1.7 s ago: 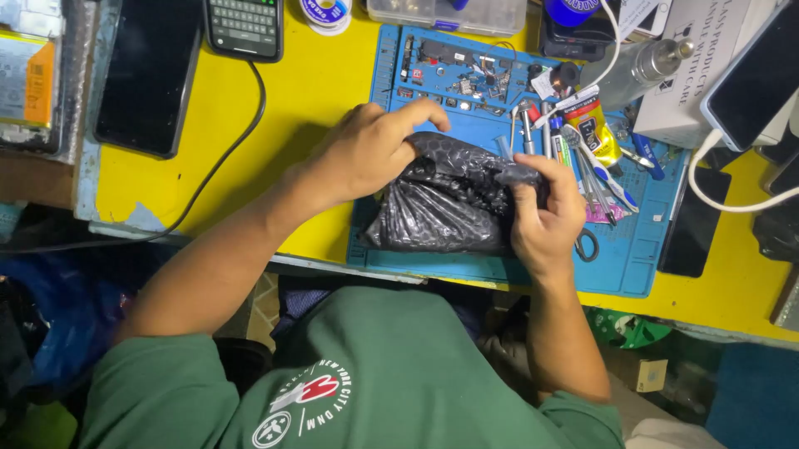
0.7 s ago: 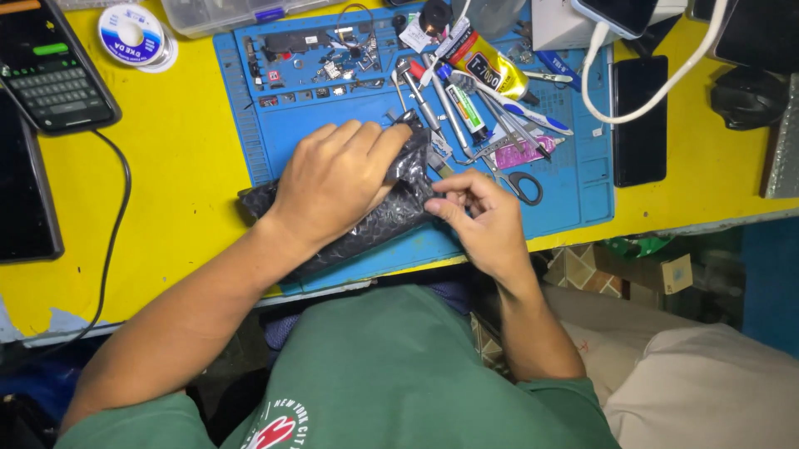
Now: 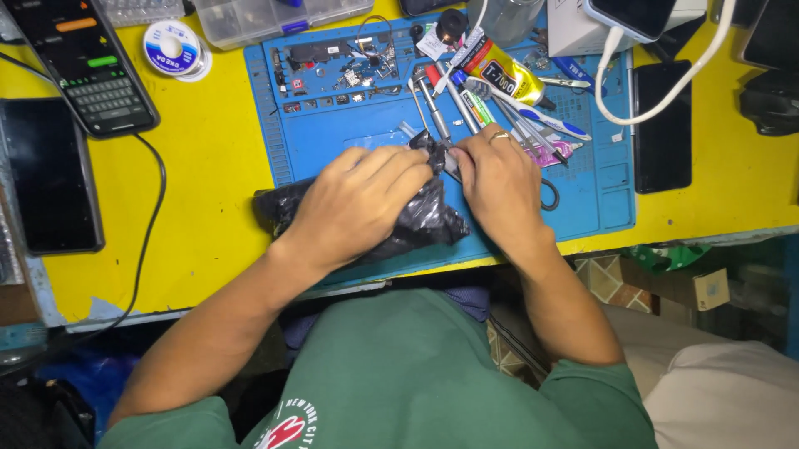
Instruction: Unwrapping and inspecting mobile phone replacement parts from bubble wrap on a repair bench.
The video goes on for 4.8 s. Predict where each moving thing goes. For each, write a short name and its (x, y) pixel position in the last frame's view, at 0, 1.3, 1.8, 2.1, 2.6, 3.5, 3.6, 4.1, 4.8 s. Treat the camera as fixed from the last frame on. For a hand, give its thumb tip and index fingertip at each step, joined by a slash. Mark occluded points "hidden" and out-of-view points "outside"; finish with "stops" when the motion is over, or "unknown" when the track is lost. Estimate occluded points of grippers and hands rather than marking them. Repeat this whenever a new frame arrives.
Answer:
black bubble wrap: (381, 212) (373, 223) (385, 223) (375, 219) (312, 195) (288, 192) (284, 191) (282, 197) (293, 196)
small razor blade: (449, 160) (432, 203) (442, 188) (442, 213) hidden hidden hidden hidden hidden
left hand: (409, 182)/(428, 170) (405, 210)/(394, 178) (403, 182)/(402, 165) (388, 192)/(387, 120) (288, 205)/(274, 204) (298, 186)/(292, 184) (295, 184)/(289, 185) (290, 171)/(295, 171) (264, 164)/(270, 164)
right hand: (456, 152)/(463, 152) (450, 181)/(438, 196) (459, 178)/(445, 187) (449, 201)/(442, 206) (319, 246)/(306, 247) (272, 227)/(261, 227) (278, 226)/(266, 225) (271, 229)/(265, 227) (301, 243)/(290, 236)

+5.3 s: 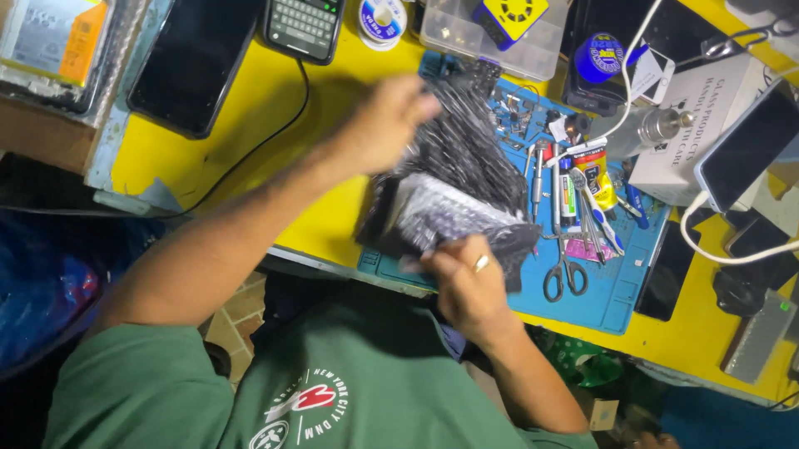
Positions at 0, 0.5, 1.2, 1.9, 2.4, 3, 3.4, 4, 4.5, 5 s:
black bubble wrap: (456, 175) (474, 169) (453, 159) (437, 190) (440, 199) (440, 199) (440, 199) (440, 199) (452, 197) (451, 198)
small razor blade: hidden (467, 278) (485, 301) (469, 284) (504, 268) (541, 232) stops
phone screen in clear bubble sleeve: (443, 215) (443, 215) (481, 249) (301, 178) (306, 173) (302, 172) (405, 198) (553, 247) (641, 246) (634, 249)
white paper slip: hidden hidden hidden (484, 272) (484, 272) (454, 292) (528, 263) (617, 257) (682, 253) (672, 266)
left hand: (431, 102)/(425, 114) (473, 123)/(484, 107) (449, 273)/(456, 227) (316, 186)/(266, 146) (311, 188)/(274, 141) (309, 189)/(281, 145) (403, 209)/(403, 186) (531, 267)/(531, 217) (443, 268)/(485, 185) (439, 260)/(472, 170)
right hand: (450, 260)/(431, 255) (493, 287)/(488, 279) (501, 303)/(504, 300) (479, 284)/(484, 286) (521, 273)/(519, 268) (450, 312)/(449, 282) (507, 291)/(493, 282) (561, 288)/(569, 269) (638, 276)/(657, 267) (612, 276)/(641, 269)

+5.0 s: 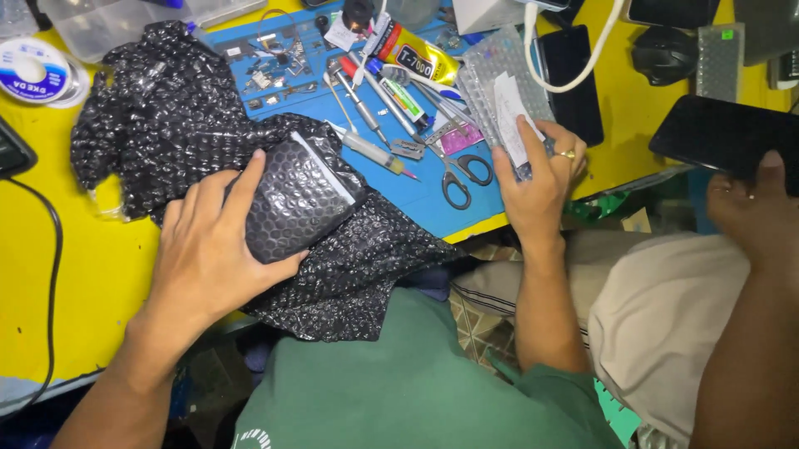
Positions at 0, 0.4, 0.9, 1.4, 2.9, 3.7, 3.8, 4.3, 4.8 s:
black bubble wrap: (268, 193) (262, 188) (263, 191) (257, 198) (267, 194) (239, 189) (231, 190) (223, 190) (218, 194)
small razor blade: (407, 150) (407, 150) (407, 150) (407, 150) (408, 147) (265, 225) (262, 225) (280, 228) (272, 234)
phone screen in clear bubble sleeve: (506, 100) (510, 92) (523, 117) (511, 119) stops
white paper slip: (513, 115) (529, 86) hidden hidden hidden hidden hidden hidden hidden
left hand: (301, 260)/(258, 155) (301, 259)/(261, 156) (294, 260)/(254, 155) (295, 257)/(238, 151) (253, 263)/(240, 204) (237, 259)/(224, 250) (238, 258)/(225, 247) (235, 258)/(223, 256) (225, 262)/(215, 261)
right hand: (497, 145)/(517, 120) (525, 141)/(539, 111) (549, 147)/(543, 121) (521, 159)/(536, 130) (409, 162)/(403, 134) (253, 247)/(273, 251) (245, 249)/(270, 252) (259, 249)/(279, 255) (247, 254)/(267, 260)

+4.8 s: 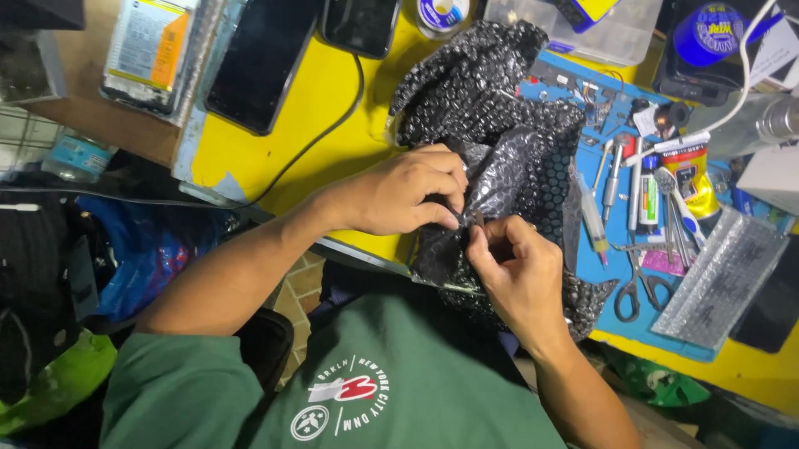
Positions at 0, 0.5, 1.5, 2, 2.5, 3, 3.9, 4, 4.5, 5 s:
black bubble wrap: (499, 175) (494, 179) (479, 185) (487, 183) (492, 187) (501, 188) (489, 172) (482, 172) (487, 173) (413, 149)
small razor blade: (474, 223) (478, 223) (569, 195) (598, 192) (629, 189) (663, 186) hidden hidden hidden hidden
white Evercell battery packets: hidden hidden hidden (495, 222) (495, 222) (495, 222) (598, 247) (592, 250) (592, 241) (624, 252)
left hand: (458, 224)/(448, 217) (457, 223)/(451, 221) (422, 190)/(391, 158) (431, 210)/(433, 202) (414, 195)/(418, 195) (430, 177)/(433, 178) (486, 248)/(474, 202) (491, 248)/(477, 206) (497, 217)/(496, 194) (480, 167)/(500, 144)
right hand: (476, 230)/(484, 246) (481, 226)/(482, 241) (577, 195)/(577, 192) (545, 203)/(566, 189) (545, 205)/(563, 197) (660, 188)/(673, 175) (615, 270)/(642, 233) (608, 272)/(633, 232) (597, 261)/(618, 222) (627, 280)/(668, 245)

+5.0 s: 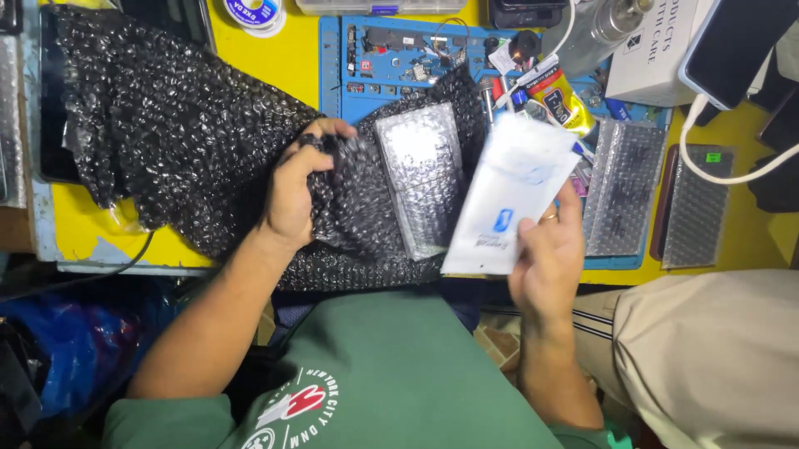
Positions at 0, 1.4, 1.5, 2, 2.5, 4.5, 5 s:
black bubble wrap: (262, 162) (343, 192) (343, 192) (313, 176) (423, 334) hidden hidden
white Evercell battery packets: (512, 197) (624, 239) (645, 228) (647, 195) (649, 223) stops
left hand: (337, 160)/(353, 130) (367, 227)/(354, 180) (363, 222)/(348, 166) (344, 214)/(330, 197) (376, 378)/(354, 307) unknown
right hand: (528, 221)/(557, 175) (621, 250)/(688, 209) (645, 235)/(714, 198) (667, 202)/(719, 183) (419, 295)/(401, 268) (268, 425)/(265, 377) (353, 374)/(337, 327)

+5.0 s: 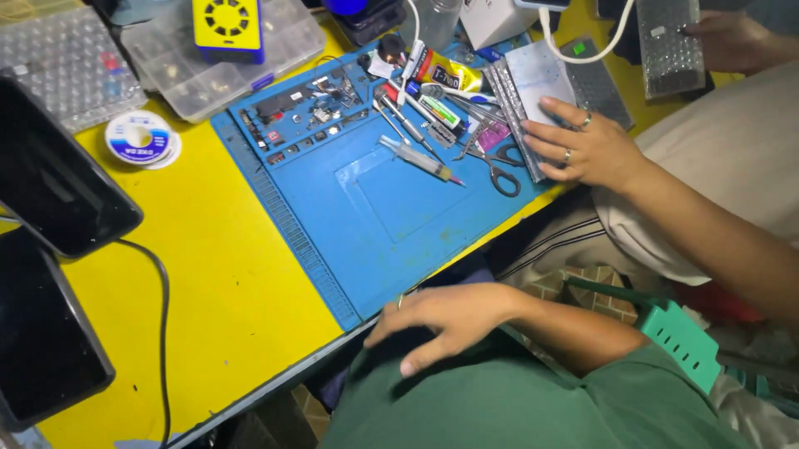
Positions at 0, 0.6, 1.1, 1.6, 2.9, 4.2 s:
flux syringe with pink tip: (421, 160) (421, 160) (421, 160) (402, 151) hidden (426, 106)
left hand: (92, 426)/(100, 409) outside (210, 209)/(204, 218) (347, 181)/(348, 182) (407, 133)/(423, 120) (265, 219)/(267, 206)
right hand: (406, 372)/(367, 346) (461, 227)/(466, 246) (464, 225)/(470, 237) (421, 169)/(414, 155) (459, 187)/(453, 173) (464, 187)/(459, 182)

